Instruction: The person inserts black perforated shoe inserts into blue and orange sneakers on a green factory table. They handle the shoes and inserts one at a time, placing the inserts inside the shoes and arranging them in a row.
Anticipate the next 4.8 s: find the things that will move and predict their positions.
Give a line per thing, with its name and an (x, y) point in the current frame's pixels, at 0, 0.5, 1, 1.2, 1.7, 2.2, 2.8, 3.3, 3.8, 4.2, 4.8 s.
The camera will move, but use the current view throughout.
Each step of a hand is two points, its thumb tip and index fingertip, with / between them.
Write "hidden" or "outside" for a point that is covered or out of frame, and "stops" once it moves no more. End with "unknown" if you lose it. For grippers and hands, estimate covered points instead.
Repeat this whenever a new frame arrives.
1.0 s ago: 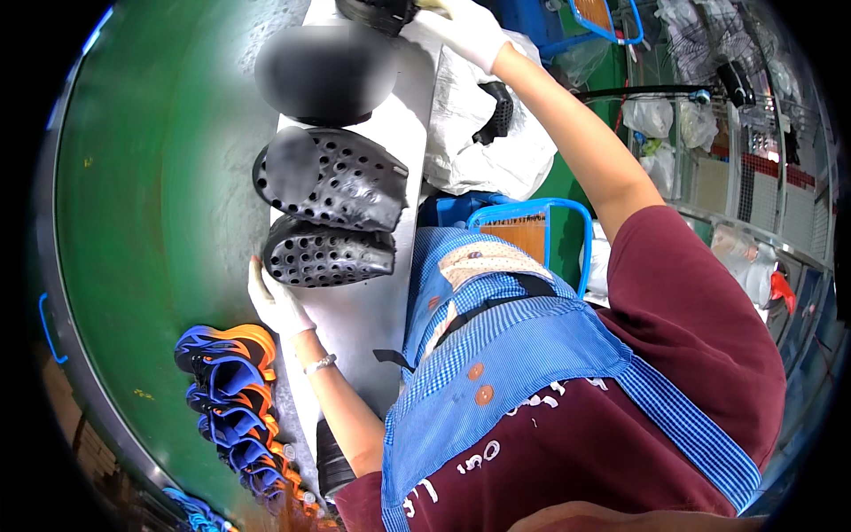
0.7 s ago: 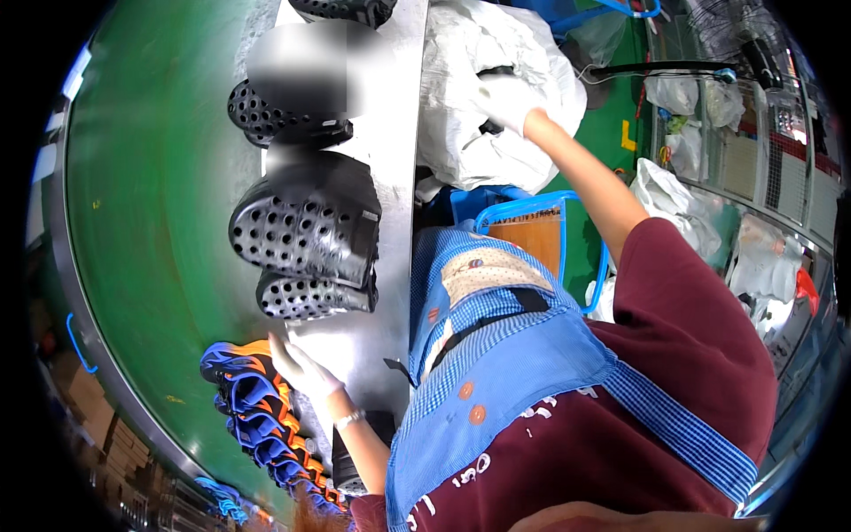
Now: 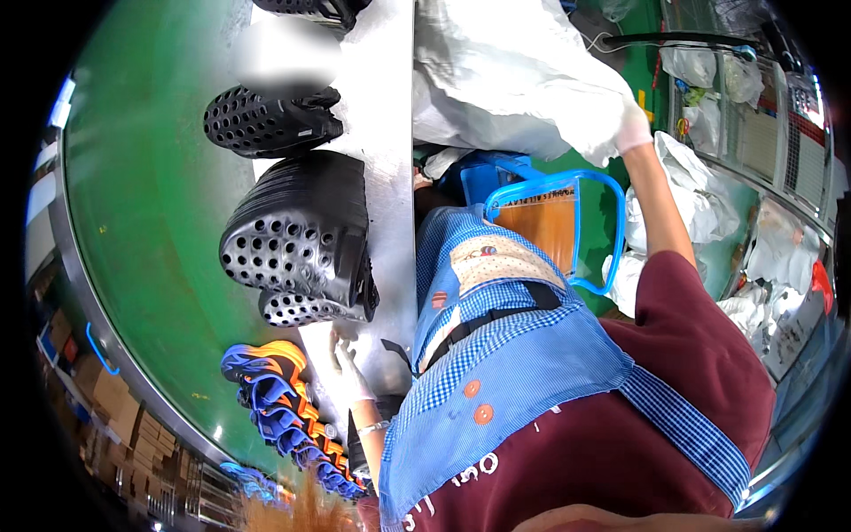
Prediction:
large white woven sack: (512, 80) (526, 86) (536, 96) (573, 95) (598, 86) (510, 70) (521, 83) (520, 84) (520, 84) (520, 84) (491, 66)
blue chair with wooden seat: (543, 229) (543, 229) (543, 229) (543, 229) (598, 226) (586, 229) (586, 230) (566, 222) (587, 238) (601, 242) (603, 243)
left hand: (339, 346)/(331, 334) (338, 310)/(343, 298) (440, 273)/(407, 242) (468, 163)/(453, 130) (453, 1)/outside outside/(443, 1) (437, 41)/(424, 42) (436, 177)/(427, 165) (431, 201)/(422, 188) (488, 158)/(490, 128) (460, 59)/(448, 52)
right hand: (596, 82)/(581, 77) outside (597, 39)/(572, 28) (559, 191)/(538, 176) (602, 262)/(594, 262) (564, 316)/(555, 316) (615, 271)/(611, 267) (619, 241)/(621, 242) (612, 294)/(612, 298) (589, 277)/(583, 277) (553, 312)/(543, 311)

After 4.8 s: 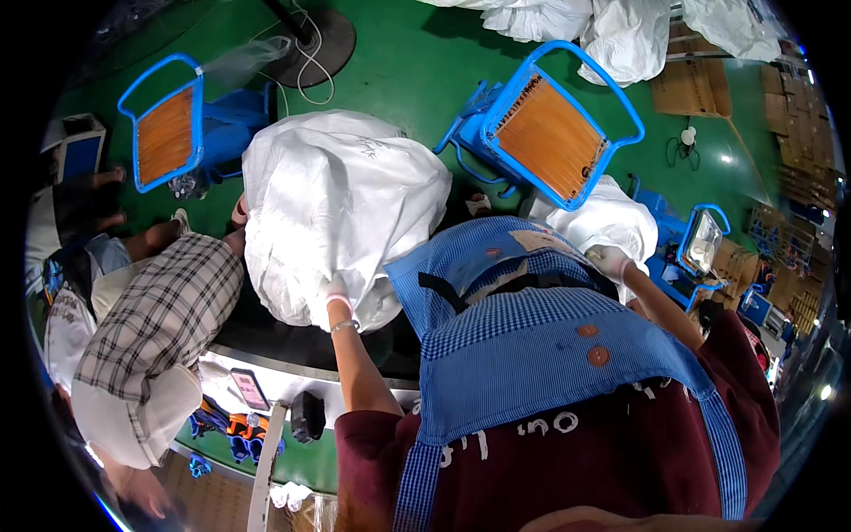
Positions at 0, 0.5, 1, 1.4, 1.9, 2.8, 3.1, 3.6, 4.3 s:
large white woven sack: (339, 213) (322, 257) (281, 391) (306, 226) (327, 181) stops
blue chair with wooden seat: (549, 138) (549, 138) (549, 138) (549, 138) (549, 138) (549, 138) (549, 138) (549, 138) (530, 140)
left hand: (334, 272)/(328, 273) (346, 370)/(314, 369) outside (208, 299)/(208, 280) (364, 279)/(357, 267) (406, 239)/(399, 235) (411, 218)/(405, 216) (422, 193)/(417, 189) (471, 122)/(467, 121)
right hand: (589, 256)/(586, 256) (394, 239)/(376, 223) (224, 346)/(215, 351) (413, 172)/(412, 158) (608, 275)/(601, 273) (610, 301)/(599, 303) (686, 276)/(675, 290) (641, 149)/(631, 150) (605, 114)/(608, 106)

